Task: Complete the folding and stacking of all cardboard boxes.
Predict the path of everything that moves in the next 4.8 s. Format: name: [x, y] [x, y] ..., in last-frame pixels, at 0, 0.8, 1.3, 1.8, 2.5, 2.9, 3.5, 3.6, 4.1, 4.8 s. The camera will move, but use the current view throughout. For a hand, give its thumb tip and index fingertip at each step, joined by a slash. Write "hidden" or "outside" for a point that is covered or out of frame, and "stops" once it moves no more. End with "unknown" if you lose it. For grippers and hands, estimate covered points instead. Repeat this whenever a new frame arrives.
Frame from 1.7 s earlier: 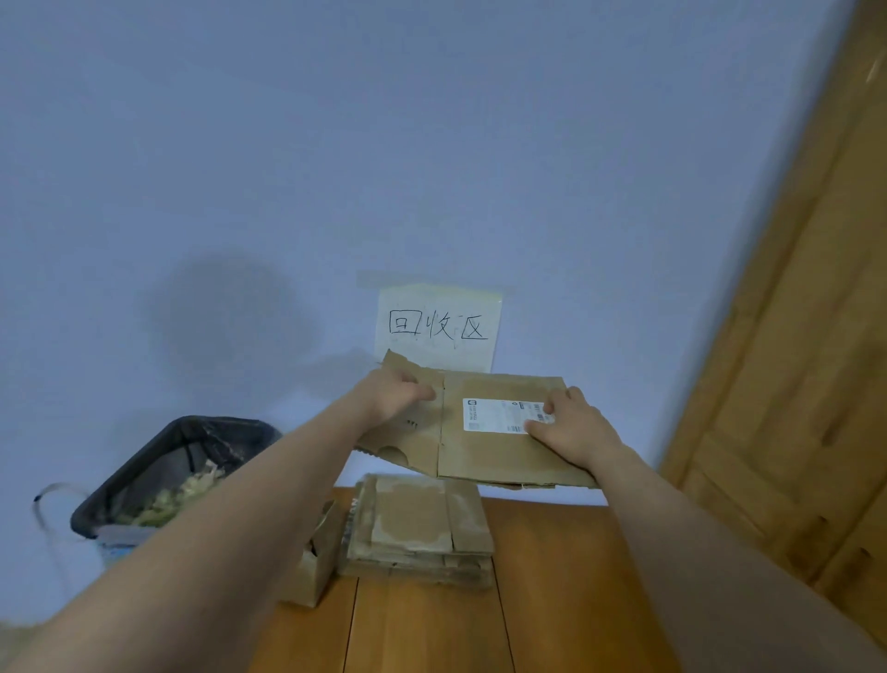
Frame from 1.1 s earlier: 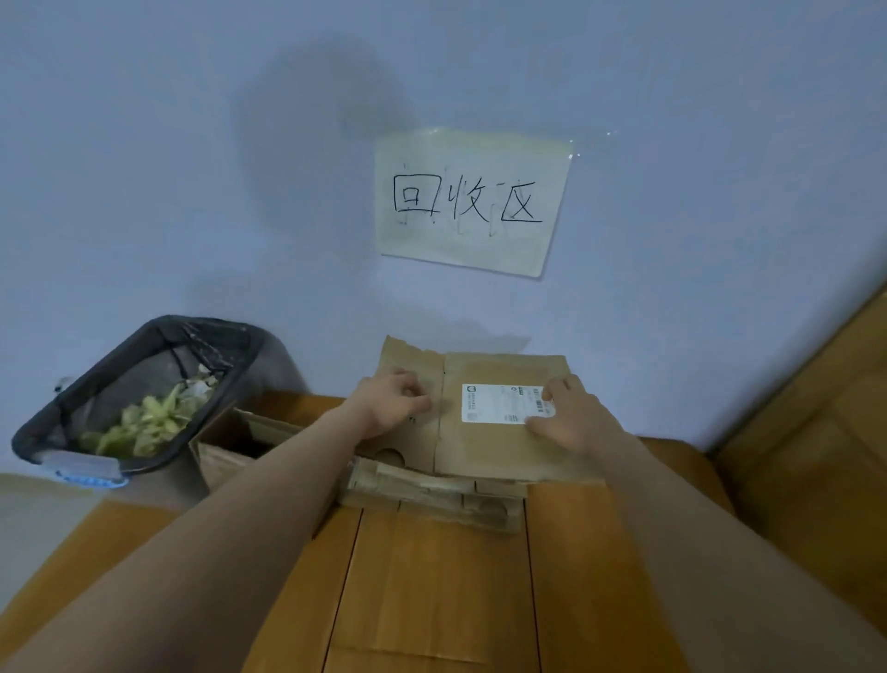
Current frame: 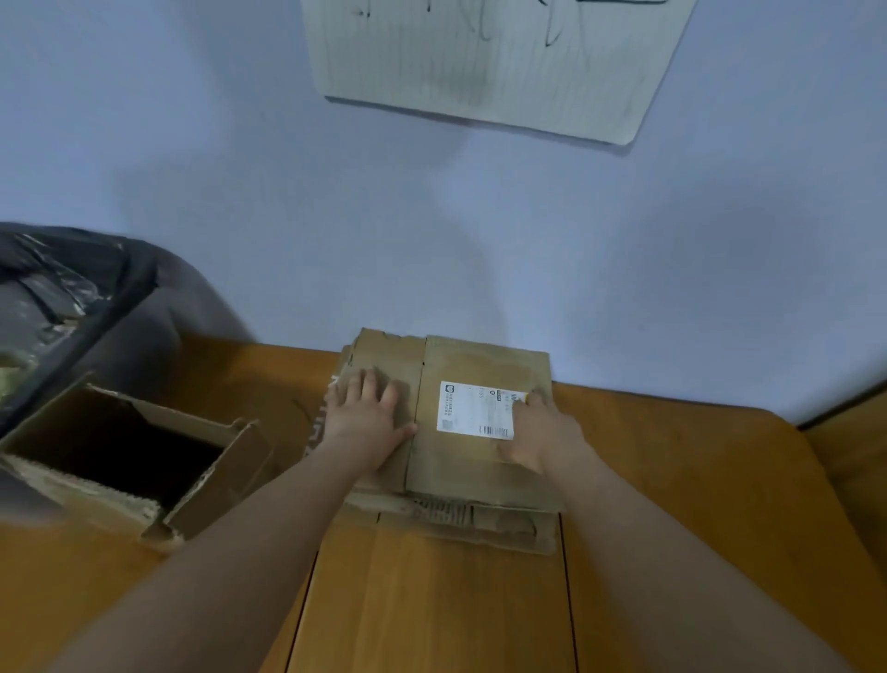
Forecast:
small brown cardboard box: [136, 462] [136, 462] [136, 462] [136, 462] [136, 462] [136, 462] [136, 462] [131, 495] [189, 495] [126, 662]
left hand: [411, 419]/[389, 379] [414, 432]/[408, 325] unknown
right hand: [498, 438]/[512, 402] [699, 442]/[672, 396] unknown

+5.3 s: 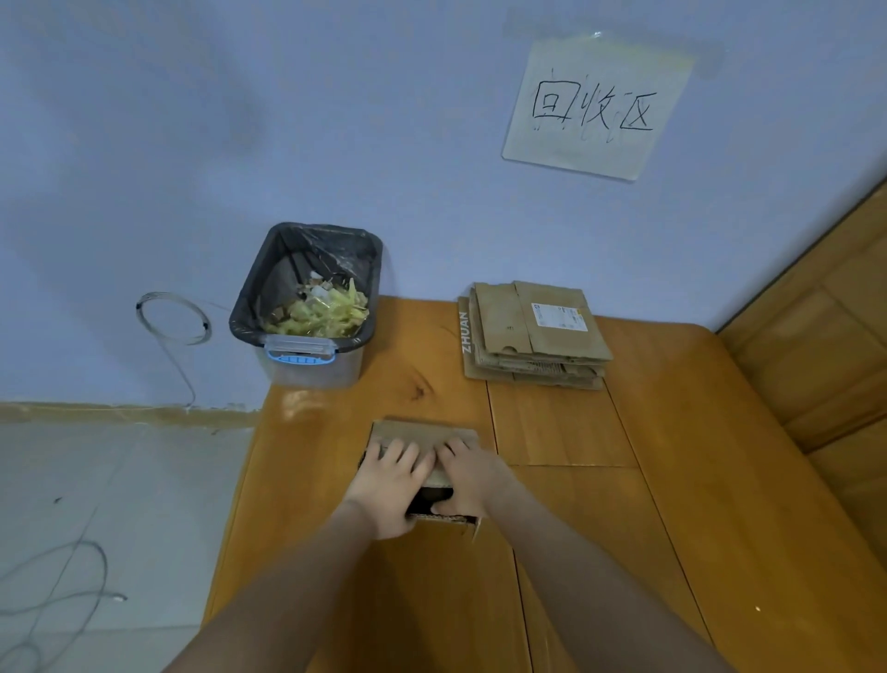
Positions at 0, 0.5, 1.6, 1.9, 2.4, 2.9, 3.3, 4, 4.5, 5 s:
small brown cardboard box: [424, 472] [423, 506] [424, 534] [408, 514] [372, 483] [378, 493] stops
left hand: [416, 510]/[428, 443] [420, 576]/[422, 499] [412, 526]/[394, 464] [387, 508]/[381, 436] [368, 511]/[397, 453] [381, 505]/[385, 490] [402, 535]/[392, 462] [411, 544]/[390, 453] stops
right hand: [431, 505]/[436, 448] [423, 537]/[429, 491] [397, 515]/[391, 449] [375, 497]/[389, 425] [381, 513]/[418, 460] [408, 564]/[411, 523] [413, 514]/[407, 478] [409, 525]/[402, 502] [404, 526]/[385, 494] [391, 514]/[394, 514]

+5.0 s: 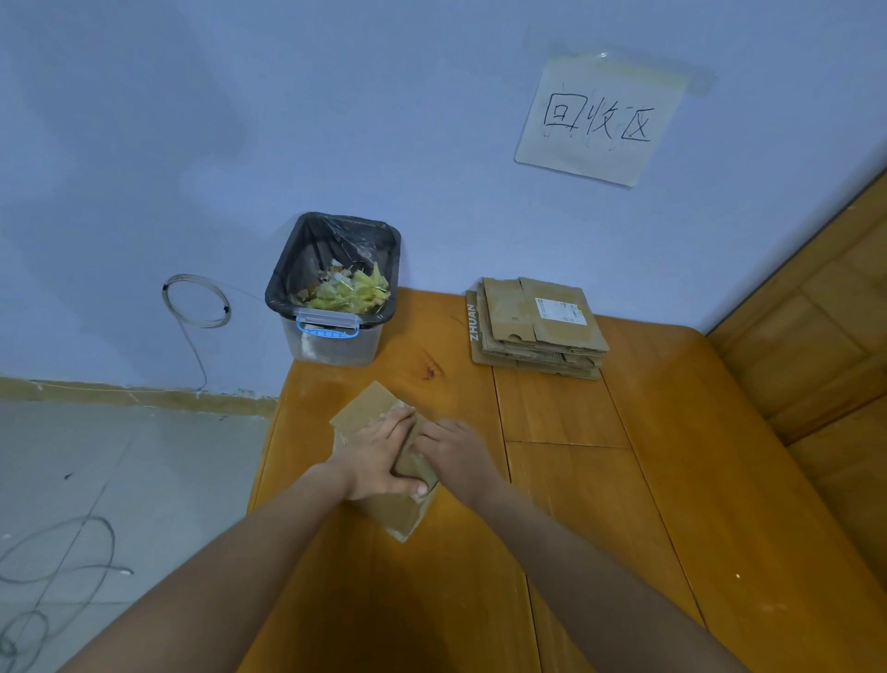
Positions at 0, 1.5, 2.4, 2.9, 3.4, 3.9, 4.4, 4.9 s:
small brown cardboard box: [388, 459] [407, 458] [482, 492] [481, 499] [485, 501] [483, 512] [477, 507] [472, 500]
strip of clear packing tape: hidden hidden [480, 468] [470, 461] [467, 463] [488, 470] [494, 463] [506, 448]
left hand: [431, 482]/[415, 406] [450, 521]/[459, 433] [461, 507]/[427, 444] [469, 512]/[435, 445] [484, 514]/[457, 447] [474, 535]/[454, 463] [466, 530]/[445, 456] [458, 525]/[437, 452]
right hand: [416, 456]/[417, 460] [465, 464]/[464, 452] [449, 463]/[457, 463] [482, 461]/[493, 459] [474, 458]/[483, 459] [491, 468]/[505, 467] [501, 454]/[515, 456] [516, 435]/[528, 436]

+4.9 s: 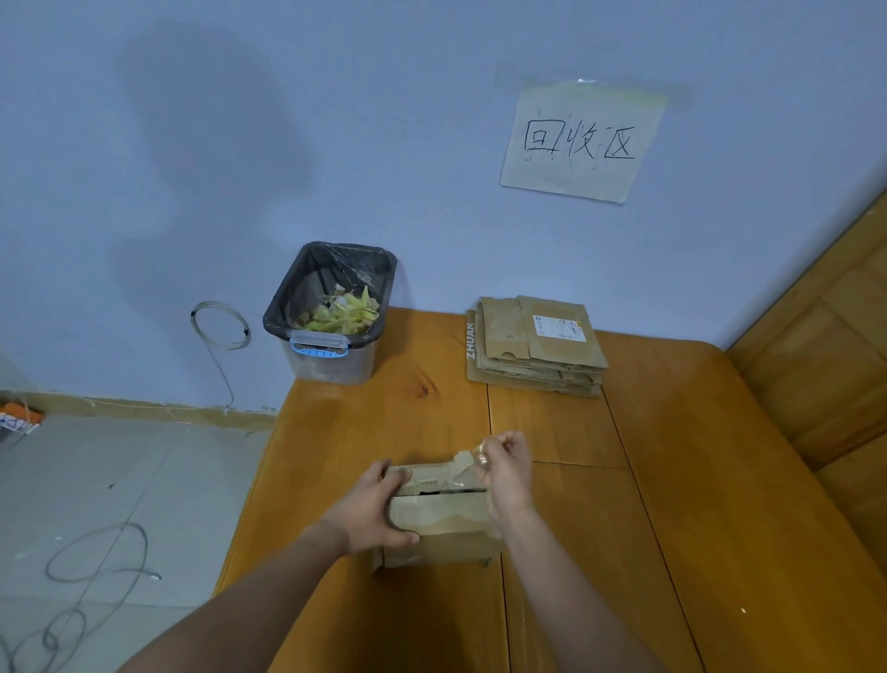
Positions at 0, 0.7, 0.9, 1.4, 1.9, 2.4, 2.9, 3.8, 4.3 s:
small brown cardboard box: [438, 515] [432, 512] [432, 511] [438, 524] [437, 521] [434, 519] [419, 518] [418, 522] [382, 539]
strip of clear packing tape: [470, 463] [460, 479] [458, 483] [452, 494] [449, 488] [465, 488] [482, 479] [461, 506] [422, 525]
left hand: [420, 538]/[409, 466] [415, 537]/[412, 466] [417, 535]/[412, 465] [442, 551]/[445, 464] [435, 548]/[440, 467] [429, 545]/[438, 462] [410, 547]/[418, 463] [405, 557]/[418, 467] [372, 573]/[388, 481]
right hand: [482, 451]/[490, 452] [448, 475]/[437, 469] [443, 486]/[434, 476] [445, 494]/[439, 480] [450, 487]/[444, 484] [461, 482]/[465, 483] [483, 457]/[486, 465] [456, 493]/[451, 482] [425, 518]/[419, 499]

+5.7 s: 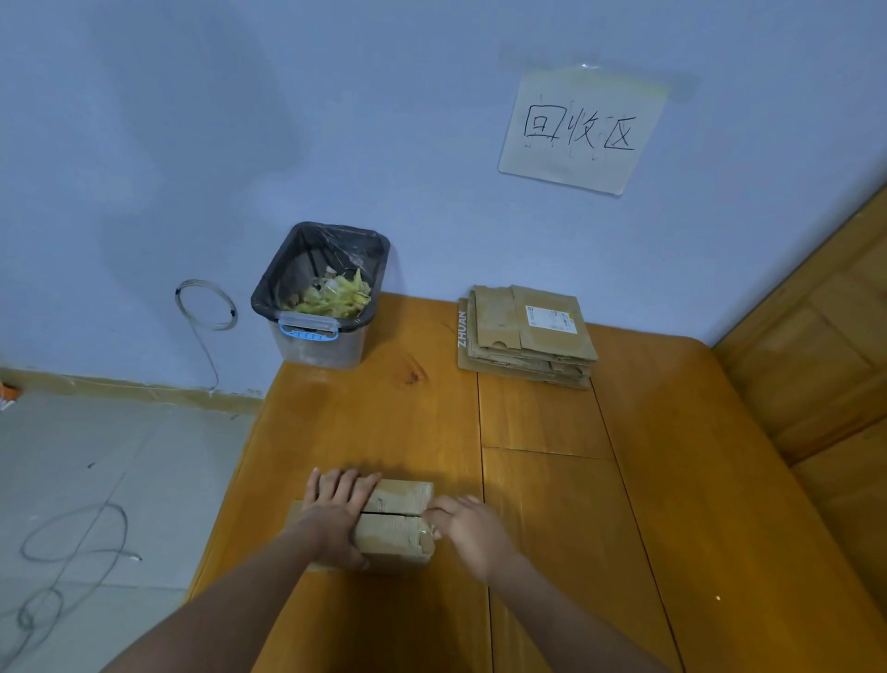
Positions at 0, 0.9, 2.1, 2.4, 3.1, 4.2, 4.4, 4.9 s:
small brown cardboard box: [371, 522] [372, 523] [373, 514] [368, 496] [371, 485] [371, 470] [369, 433] [370, 380]
strip of clear packing tape: [432, 527] [445, 528] [459, 487] [432, 488] [412, 449] [415, 410] [416, 375] [381, 276]
left hand: [370, 561]/[376, 468] [368, 559]/[375, 467] [370, 544]/[373, 456] [366, 526]/[367, 439] [373, 509]/[383, 429] [370, 496]/[377, 417] [365, 456]/[372, 383] [369, 395]/[371, 336]
right hand: [445, 522]/[422, 505] [436, 525]/[446, 526] [454, 493]/[461, 485] [432, 487]/[430, 486] [412, 444]/[416, 439] [419, 420]/[420, 407] [422, 381]/[427, 370] [385, 281]/[384, 275]

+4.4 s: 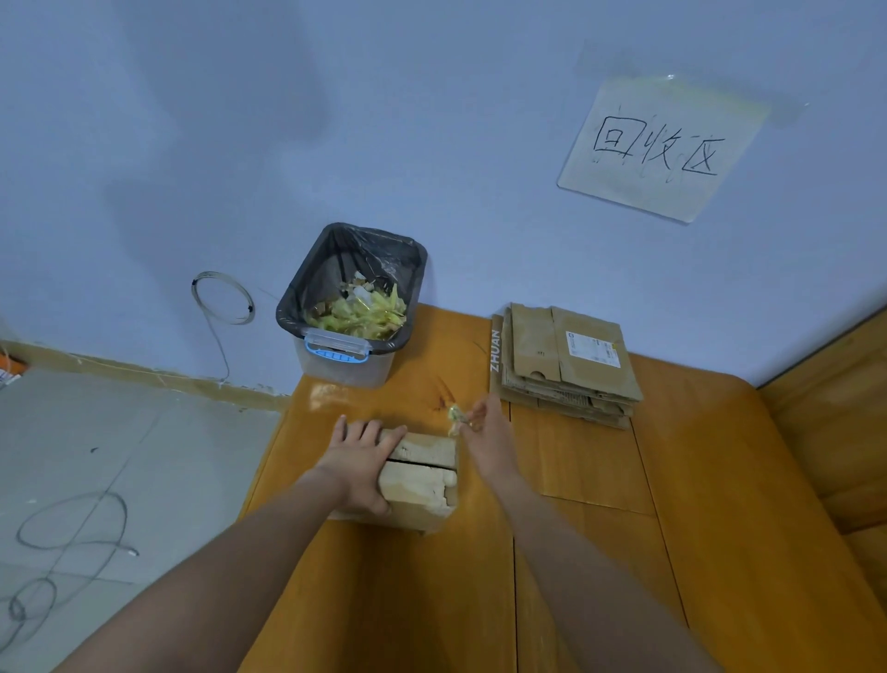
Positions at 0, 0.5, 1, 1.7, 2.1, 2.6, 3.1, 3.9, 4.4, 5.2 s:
small brown cardboard box: [399, 480] [401, 414] [406, 420] [411, 449] [417, 508] [413, 559] [419, 563] [413, 533] [412, 533] [425, 525]
strip of clear packing tape: [456, 418] [423, 300] [382, 296] hidden hidden hidden hidden hidden hidden hidden
left hand: [394, 508]/[404, 421] [399, 432]/[404, 362] [405, 444]/[408, 378] [407, 476]/[414, 402] [414, 542]/[420, 450] [426, 523]/[420, 499] [422, 604]/[419, 495] [428, 590]/[419, 472] [427, 600]/[419, 485] [407, 527]/[418, 466]
right hand: [461, 425]/[469, 414] [426, 306]/[427, 299] [390, 301]/[381, 286] [438, 335]/[438, 337] [449, 459]/[451, 438] [447, 533]/[449, 489] [442, 591]/[442, 531] [422, 552]/[431, 483] [425, 540]/[441, 477] [463, 530]/[467, 473]

